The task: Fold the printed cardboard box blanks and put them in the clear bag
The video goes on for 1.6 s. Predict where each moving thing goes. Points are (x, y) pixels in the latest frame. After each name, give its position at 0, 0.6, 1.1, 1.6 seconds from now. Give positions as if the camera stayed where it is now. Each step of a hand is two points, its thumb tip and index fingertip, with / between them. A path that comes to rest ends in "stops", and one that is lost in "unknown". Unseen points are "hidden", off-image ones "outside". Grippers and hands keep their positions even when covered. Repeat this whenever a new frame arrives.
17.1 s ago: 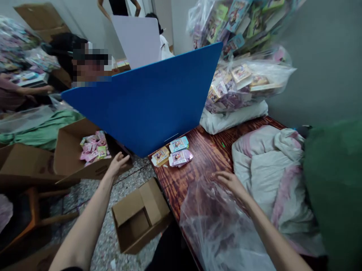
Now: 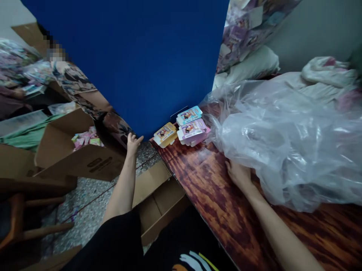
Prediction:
blue divider board: (150, 49) (145, 52) (133, 58) (130, 62)
left hand: (143, 134)/(135, 129) (145, 136)/(142, 136) (138, 140)/(135, 140) (154, 143)/(154, 147)
right hand: (228, 161)/(225, 157) (225, 161)/(224, 158) (226, 162)/(225, 158) (199, 166)/(194, 166)

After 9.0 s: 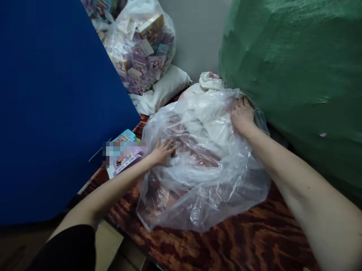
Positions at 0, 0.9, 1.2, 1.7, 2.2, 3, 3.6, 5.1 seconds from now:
large clear plastic bag: (201, 162) (180, 186) stops
stack of purple box blanks: (126, 160) (102, 173) (104, 182) (96, 187) (209, 195) outside outside outside
stack of pink box blanks: hidden (125, 176) (128, 181) (124, 190) (127, 171) stops
left hand: (167, 167)/(176, 149) (111, 165)/(114, 167) (114, 173)/(118, 176) (114, 181)/(109, 177) (174, 209)/(175, 185) outside/(209, 252) outside/(190, 237) outside
right hand: (231, 112)/(226, 109) (191, 220)/(184, 209) (136, 208)/(136, 200) (115, 177)/(124, 174) (206, 187)/(213, 180) outside/(224, 243) outside unknown

